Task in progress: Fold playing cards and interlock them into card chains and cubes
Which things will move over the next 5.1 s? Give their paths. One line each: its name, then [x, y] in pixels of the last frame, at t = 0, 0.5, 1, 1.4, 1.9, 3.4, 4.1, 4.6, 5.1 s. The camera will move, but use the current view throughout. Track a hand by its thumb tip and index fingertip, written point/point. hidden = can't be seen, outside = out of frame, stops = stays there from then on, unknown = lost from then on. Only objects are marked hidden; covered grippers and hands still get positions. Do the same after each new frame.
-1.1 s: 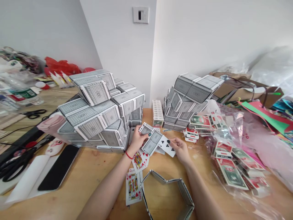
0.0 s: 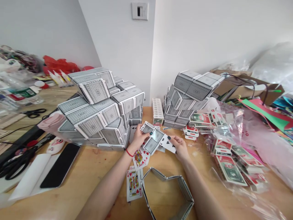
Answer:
left hand: [151, 134]/[146, 127] [152, 135]/[146, 129] [151, 135]/[150, 131] [153, 136]/[152, 133] [154, 137]/[154, 133] [153, 137]/[152, 133] [155, 138]/[155, 133] [152, 135]/[152, 131] [151, 134]/[150, 126]
right hand: [169, 138]/[168, 139] [168, 138]/[168, 140] [168, 140]/[169, 143] [167, 139]/[168, 145] [166, 139]/[168, 145] [167, 138]/[168, 142] [166, 139]/[167, 142] stops

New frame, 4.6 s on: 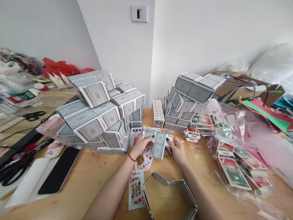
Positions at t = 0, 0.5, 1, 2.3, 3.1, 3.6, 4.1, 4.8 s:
interlocked grey-backed card chain piece: [157, 141] [158, 140] [148, 145] [147, 145] [149, 146] stops
black clubs playing card: [168, 140] [169, 140] [159, 147] [158, 147] [160, 147] stops
left hand: [153, 137]/[153, 133] [152, 137]/[150, 128] [142, 126]/[145, 130] [140, 125]/[145, 131] [143, 126]/[147, 133] [144, 127]/[148, 134] unknown
right hand: [168, 139]/[169, 142] [168, 140]/[168, 142] [158, 149]/[159, 156] [158, 148]/[157, 153] [158, 148]/[157, 156] [157, 148]/[157, 156] [160, 148]/[159, 153] [162, 151]/[160, 151]

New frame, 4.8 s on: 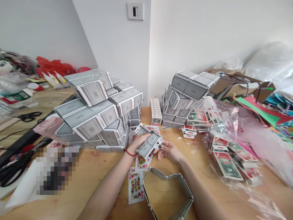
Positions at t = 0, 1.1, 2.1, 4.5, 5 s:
left hand: [152, 134]/[151, 129] [155, 139]/[158, 135] [154, 137]/[155, 133] unknown
right hand: [160, 147]/[158, 148] [154, 143]/[156, 143] [158, 141]/[157, 143] [163, 139]/[165, 137] [165, 137]/[166, 137]

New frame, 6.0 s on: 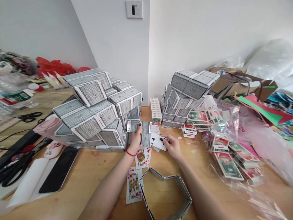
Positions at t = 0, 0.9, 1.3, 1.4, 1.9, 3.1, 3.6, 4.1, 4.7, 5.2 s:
interlocked grey-backed card chain piece: [143, 131] [144, 133] [145, 133] [145, 133] [145, 132] hidden [146, 133] [147, 134] [147, 134] [151, 129]
right hand: [162, 139]/[160, 138] [160, 141]/[158, 140] [159, 140]/[157, 139] [158, 140]/[156, 139] [159, 140]/[159, 145] [157, 140]/[158, 148] [159, 145]/[155, 149] [152, 144]/[153, 149] [153, 144]/[151, 148] [155, 141]/[154, 144]

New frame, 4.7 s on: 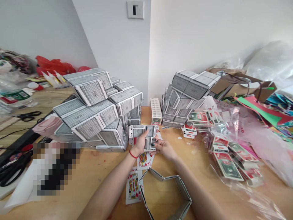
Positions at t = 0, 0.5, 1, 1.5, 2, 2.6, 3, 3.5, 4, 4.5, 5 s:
interlocked grey-backed card chain piece: [147, 134] [152, 130] [151, 130] [151, 129] [155, 127] [157, 132] [163, 133] [158, 127] [155, 125] stops
white playing card with black pips: hidden hidden hidden hidden hidden hidden hidden [168, 137] [167, 135] [161, 139] [159, 139]
left hand: [148, 128]/[158, 133] [156, 139]/[157, 136] [160, 138]/[157, 137] [158, 136]/[156, 136] [150, 134]/[152, 129] [143, 128]/[154, 128] [152, 137]/[153, 127] [149, 131]/[149, 127] [146, 128]/[146, 127] stops
right hand: [153, 145]/[152, 148] [155, 141]/[154, 144] [155, 141]/[155, 147] [155, 142]/[154, 144] [164, 136]/[162, 138] [172, 135]/[171, 139] [168, 137]/[168, 134] [164, 137]/[168, 134] [167, 135]/[164, 138] [161, 139]/[161, 140] [159, 141]/[158, 139]

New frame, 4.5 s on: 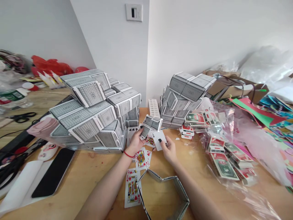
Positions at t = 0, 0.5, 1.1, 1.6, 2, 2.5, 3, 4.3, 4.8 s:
interlocked grey-backed card chain piece: [151, 125] [153, 125] [153, 124] [153, 125] [155, 126] [157, 128] [156, 127] [157, 129] [160, 129]
left hand: [144, 129]/[144, 130] [144, 129]/[145, 129] [144, 129]/[146, 129] [144, 128]/[146, 128] [144, 128]/[145, 126] [145, 130]/[147, 127] [146, 132]/[146, 128] [151, 135]/[151, 130] [153, 137]/[154, 135]
right hand: [160, 141]/[159, 141] [158, 142]/[156, 140] [158, 143]/[157, 143] [158, 142]/[157, 142] [157, 142]/[156, 142] [157, 142]/[156, 150] [161, 138]/[160, 138] [160, 138]/[164, 145] [158, 140]/[163, 147]

